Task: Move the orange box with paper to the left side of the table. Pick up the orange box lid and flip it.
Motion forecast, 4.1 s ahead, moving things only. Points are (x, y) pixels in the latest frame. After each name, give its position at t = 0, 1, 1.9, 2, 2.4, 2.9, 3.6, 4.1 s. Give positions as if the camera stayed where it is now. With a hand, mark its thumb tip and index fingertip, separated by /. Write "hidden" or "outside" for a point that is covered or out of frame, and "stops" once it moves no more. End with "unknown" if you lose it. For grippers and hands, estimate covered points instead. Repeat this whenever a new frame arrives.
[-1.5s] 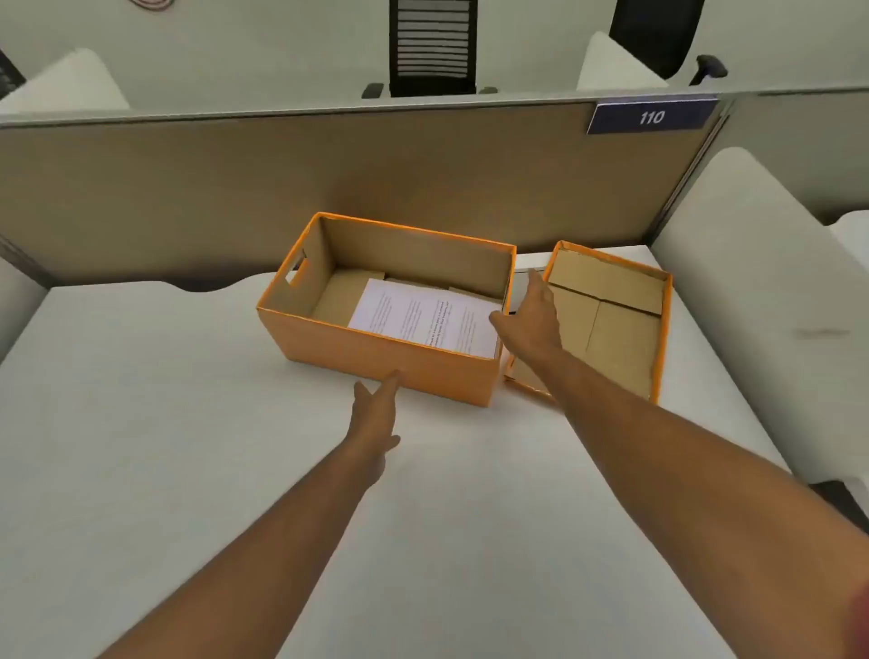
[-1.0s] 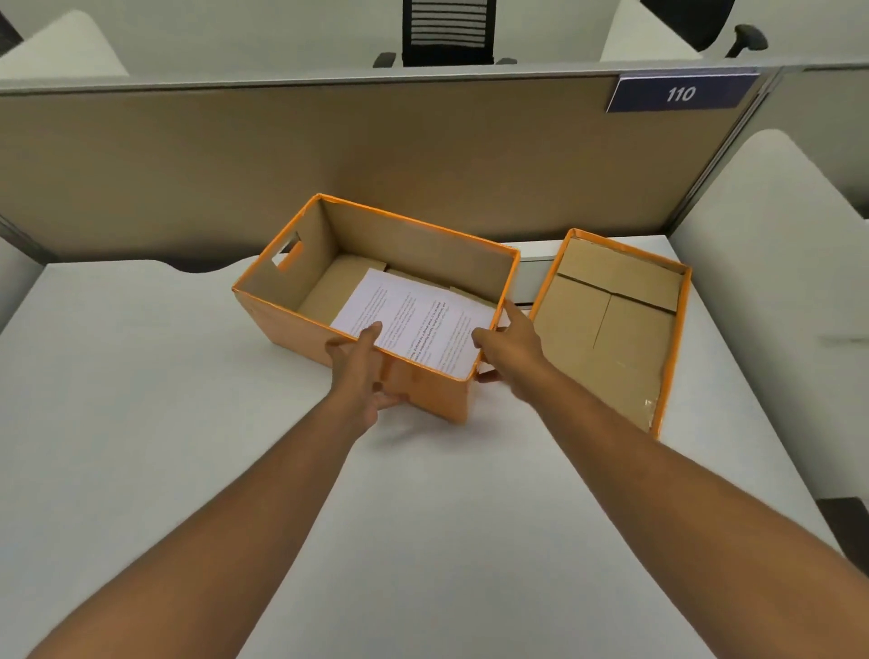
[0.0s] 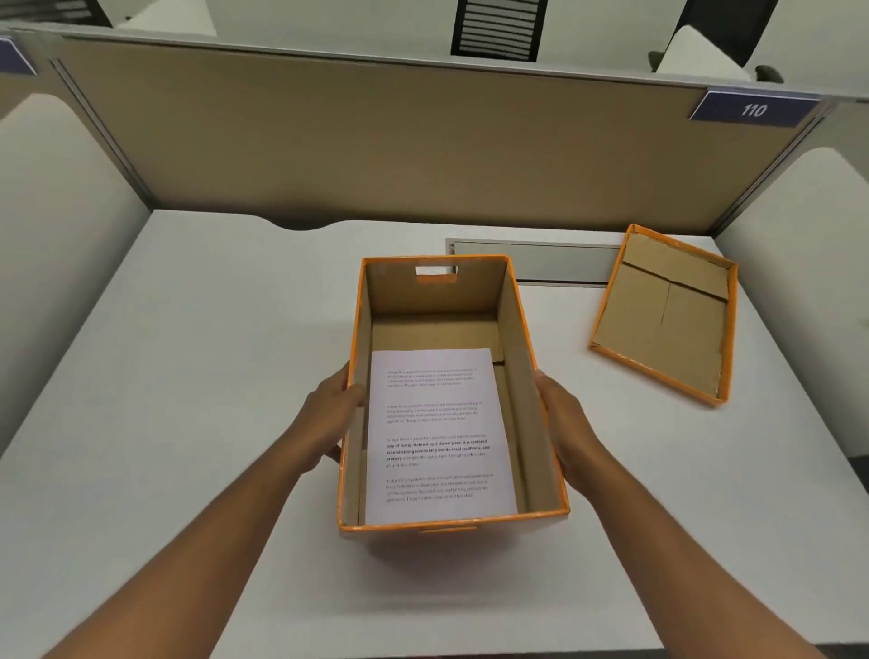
orange cardboard box: (445, 394) (443, 413) (438, 425) (427, 426) (363, 439) stops
orange box lid: (667, 312) (667, 312) (667, 312) (667, 312) (667, 312) (667, 324) (673, 392) (681, 352)
left hand: (361, 383)/(367, 380) (350, 366)/(357, 387) (364, 392)/(339, 366) (365, 389)/(336, 365) (486, 359)/(461, 325) (631, 412)/(611, 382) (659, 451)/(631, 411) (698, 409)/(679, 416)
right hand: (530, 370)/(503, 385) (524, 386)/(513, 428) (523, 394)/(520, 398) (520, 393)/(507, 398) (629, 387)/(626, 373) (687, 434)/(680, 400) (755, 458)/(771, 433) (789, 371)/(815, 345)

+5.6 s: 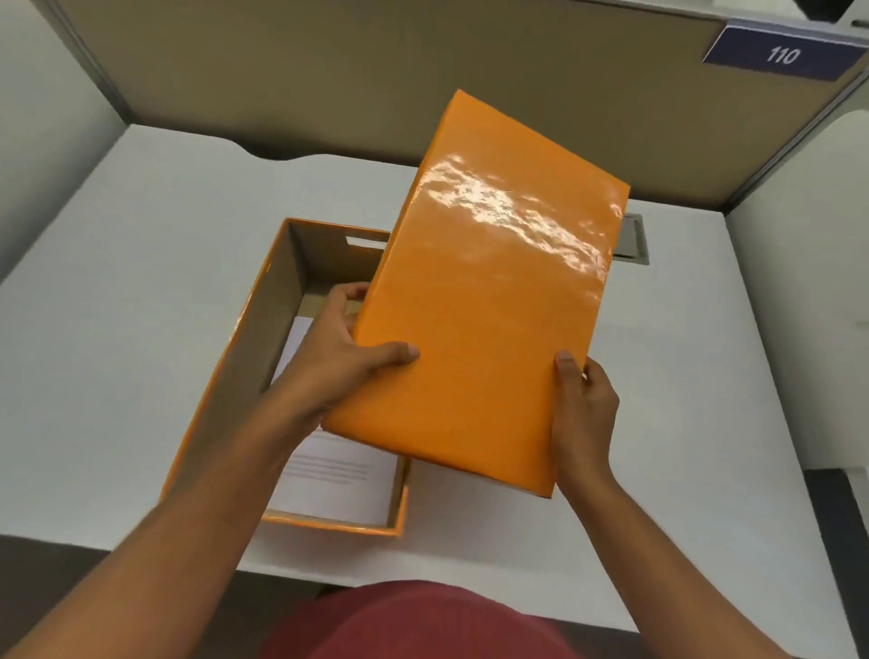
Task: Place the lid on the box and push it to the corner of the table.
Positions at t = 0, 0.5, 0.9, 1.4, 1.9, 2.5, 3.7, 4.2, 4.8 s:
orange box lid: (485, 292) (342, 324) (342, 355) (349, 363) (352, 369) (365, 386) (347, 376) (338, 378) (356, 383)
left hand: (417, 343)/(373, 289) (227, 342)/(224, 327) (238, 367)/(234, 361) (238, 385)/(235, 368) (245, 369)/(214, 326) (284, 224)/(285, 208) (262, 342)/(271, 333) (264, 346)/(267, 340) (260, 343)/(272, 331)
right hand: (570, 351)/(559, 353) (393, 353)/(411, 342) (389, 379)/(388, 378) (393, 397)/(402, 388) (396, 387)/(443, 361) (402, 248)/(427, 233) (379, 343)/(432, 337) (377, 344)/(401, 346) (374, 348)/(395, 361)

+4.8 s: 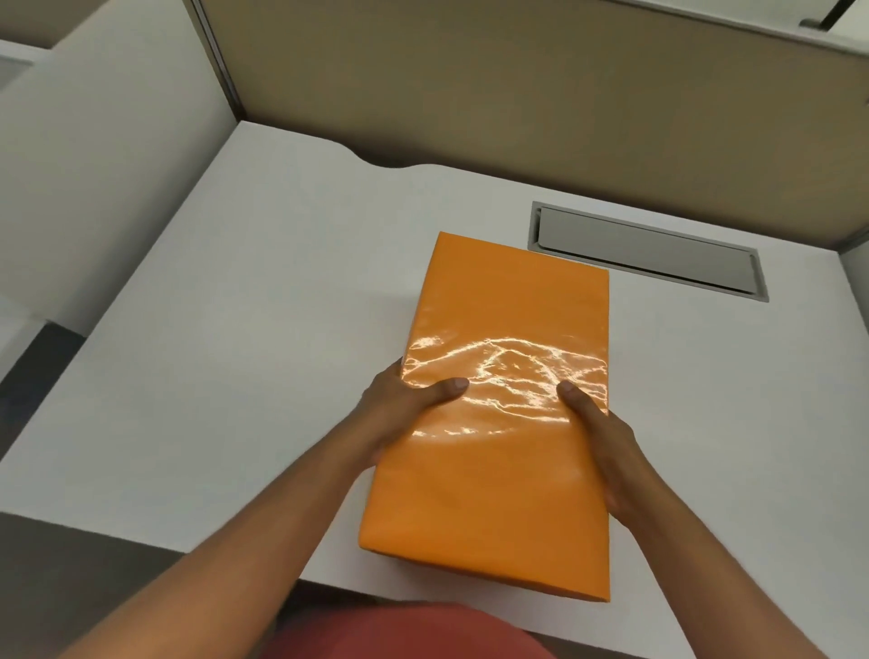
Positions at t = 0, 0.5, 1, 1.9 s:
orange cardboard box: hidden (217, 431) (149, 356) (151, 307)
orange box lid: (502, 410) (279, 290) (200, 239) (179, 187)
left hand: (470, 378)/(446, 358) (231, 257)/(238, 254) (150, 207)/(166, 221) (171, 225)/(174, 193)
right hand: (562, 385)/(558, 395) (337, 271)/(364, 292) (242, 212)/(278, 242) (174, 231)/(228, 205)

